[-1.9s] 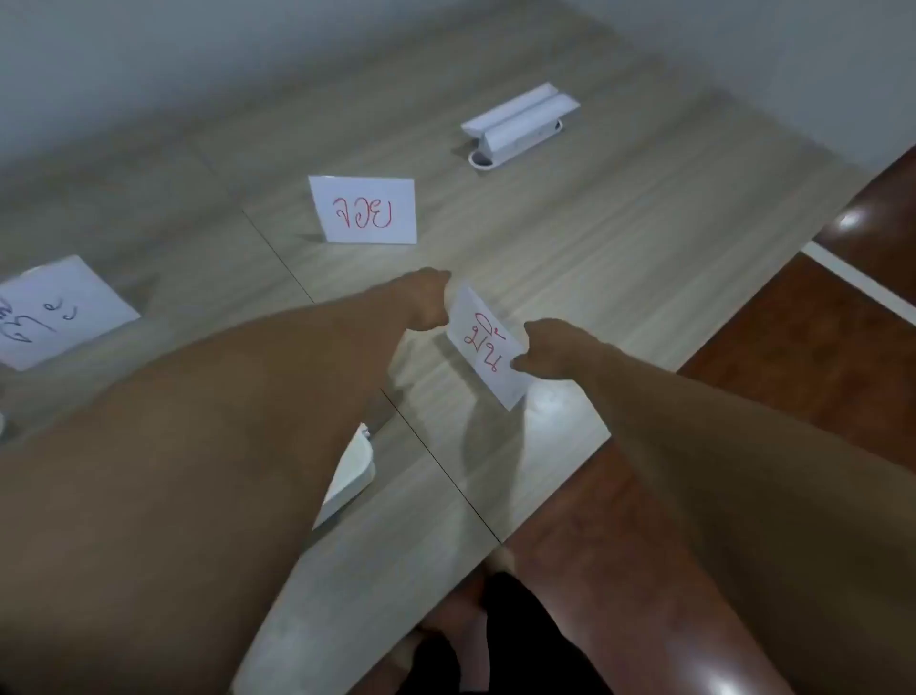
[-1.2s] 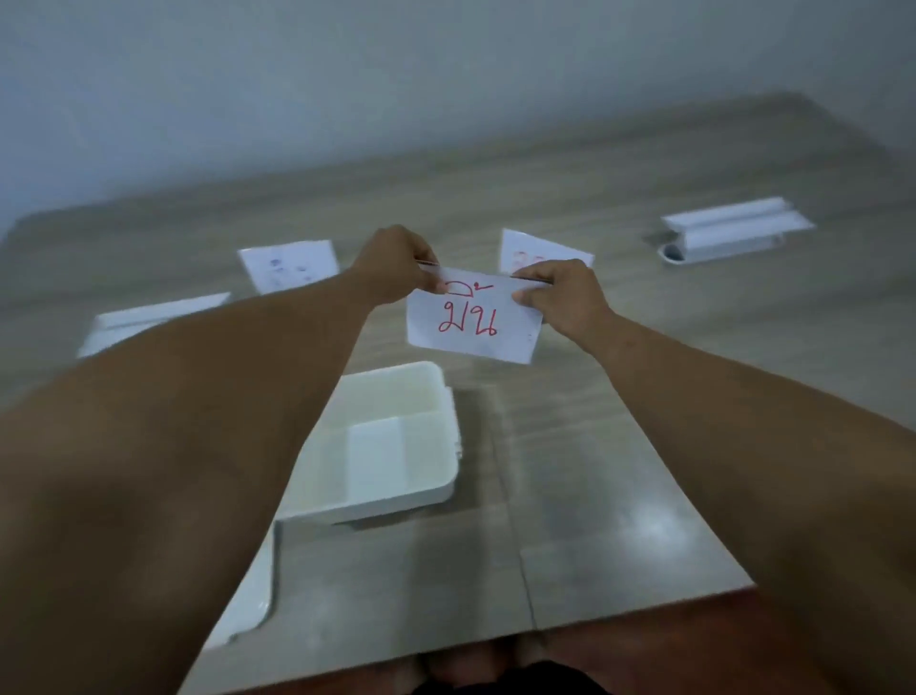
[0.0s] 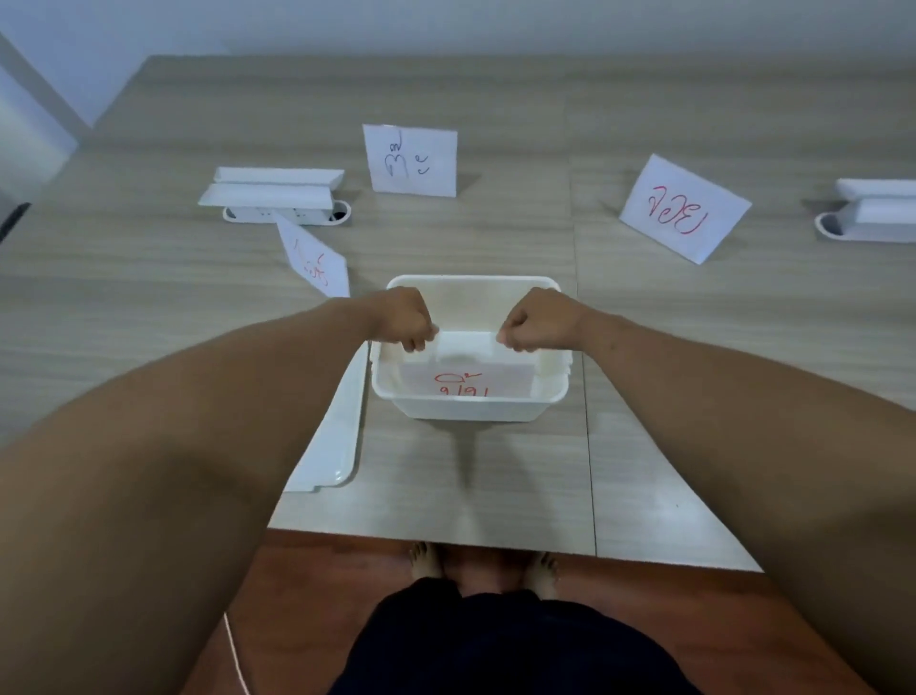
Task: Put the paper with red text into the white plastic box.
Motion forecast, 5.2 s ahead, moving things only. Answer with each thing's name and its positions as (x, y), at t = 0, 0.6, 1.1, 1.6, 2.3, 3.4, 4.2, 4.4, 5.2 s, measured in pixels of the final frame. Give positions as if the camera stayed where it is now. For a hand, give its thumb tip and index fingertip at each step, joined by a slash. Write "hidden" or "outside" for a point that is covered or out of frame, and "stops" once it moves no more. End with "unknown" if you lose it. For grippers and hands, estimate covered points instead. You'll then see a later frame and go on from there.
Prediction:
paper card with red text จอย: (683, 209) (683, 209) (682, 208) (636, 191) (467, 312) hidden hidden hidden hidden
paper card with red text ไอซ์: (313, 259) (313, 259) (313, 259) (313, 259) (313, 259) (313, 259) (297, 253) (298, 225) (455, 354)
left hand: (433, 336)/(424, 348) (583, 141)/(588, 138) (666, 183)/(663, 175) (616, 171)/(606, 159) (427, 291)/(409, 287) (311, 224)/(317, 221) (281, 236)/(284, 235) (276, 211)/(279, 209) (422, 317)/(421, 317)
right hand: (505, 341)/(506, 348) (713, 195)/(726, 183) (728, 199)/(736, 185) (687, 178)/(682, 173) (519, 285)/(515, 277) (433, 267)/(424, 277) (339, 247)/(336, 251) (345, 215)/(340, 214) (503, 311)/(500, 304)

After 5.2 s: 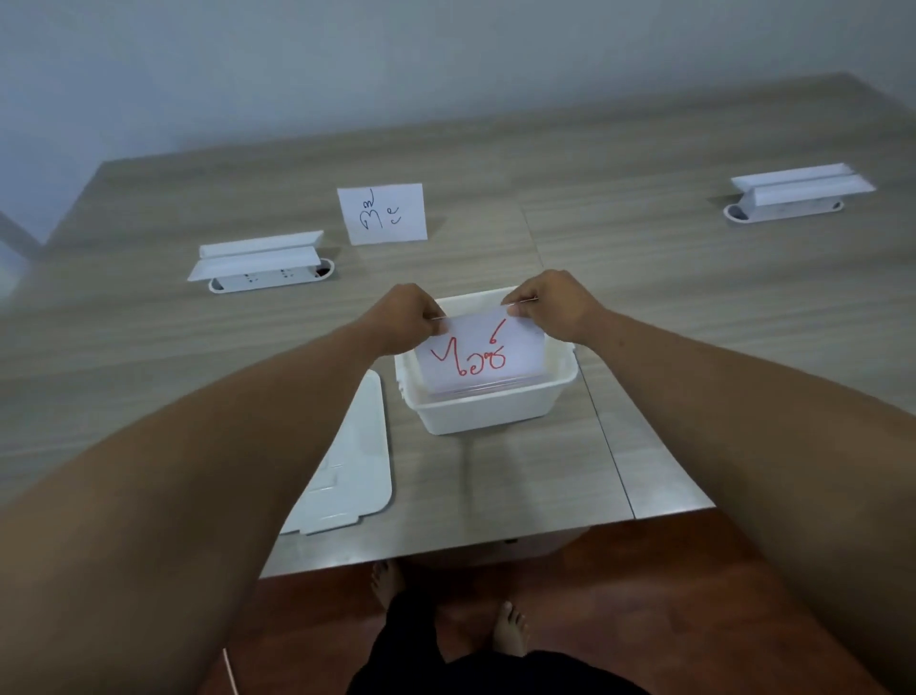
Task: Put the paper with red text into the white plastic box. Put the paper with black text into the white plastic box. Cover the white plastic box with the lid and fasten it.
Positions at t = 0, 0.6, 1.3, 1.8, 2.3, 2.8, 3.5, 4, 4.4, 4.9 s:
paper card with red text ไอซ์: (479, 353) (494, 388) hidden hidden hidden hidden hidden hidden hidden hidden
paper card with black text: (384, 214) (384, 214) (384, 214) (384, 214) (387, 222) (408, 209) (484, 362) (484, 382) hidden hidden
left hand: (442, 328)/(440, 330) (450, 384)/(453, 392) (363, 229)/(360, 242) (336, 180)/(337, 171) (357, 215)/(360, 215) (377, 197)/(375, 188) (450, 340)/(448, 350) (440, 375)/(450, 382) (353, 345)/(364, 346) (251, 399)/(262, 412)
right hand: (512, 309)/(506, 306) (528, 369)/(525, 374) (469, 229)/(464, 234) (415, 188)/(413, 168) (421, 205)/(415, 203) (446, 178)/(443, 178) (525, 329)/(524, 335) (540, 367)/(545, 386) (453, 332)/(451, 321) (349, 394)/(341, 391)

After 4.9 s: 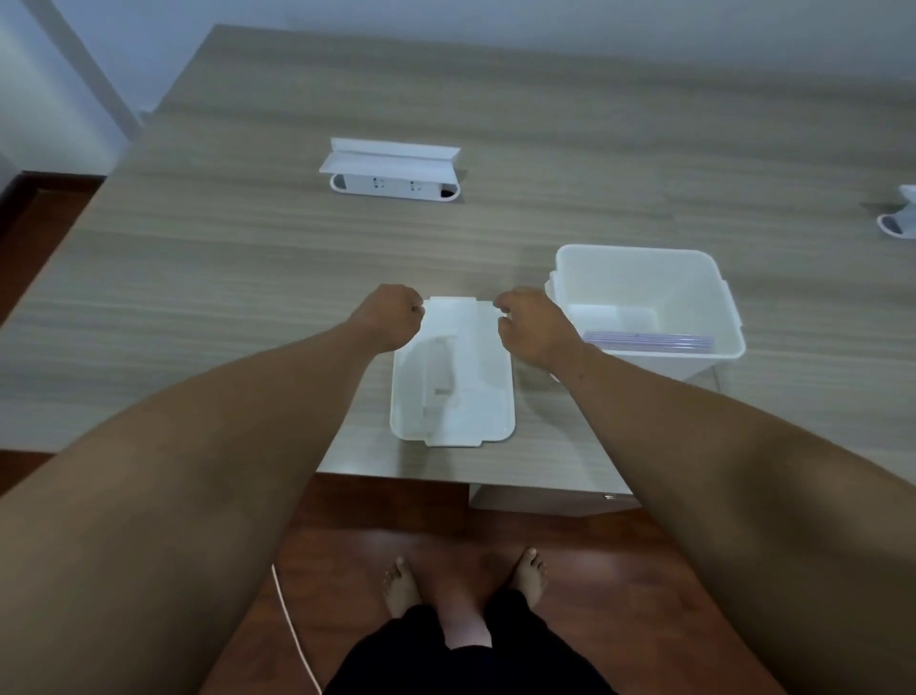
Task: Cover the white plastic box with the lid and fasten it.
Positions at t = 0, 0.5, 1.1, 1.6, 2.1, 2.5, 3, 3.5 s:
white plastic box lid: (452, 371) (455, 373) (453, 284) (491, 224) (616, 172) (628, 272) (621, 300) (617, 305)
left hand: (410, 304)/(412, 320) (394, 379)/(385, 391) (393, 279)/(383, 262) (425, 230)/(417, 237) (551, 166)/(543, 173) (580, 271)/(552, 290) (574, 296)/(539, 305) (569, 303)/(557, 311)
right hand: (511, 322)/(496, 317) (502, 382)/(513, 383) (497, 300)/(502, 294) (551, 225)/(541, 230) (716, 195)/(696, 221) (751, 284)/(746, 297) (734, 307)/(744, 320) (726, 312)/(720, 316)

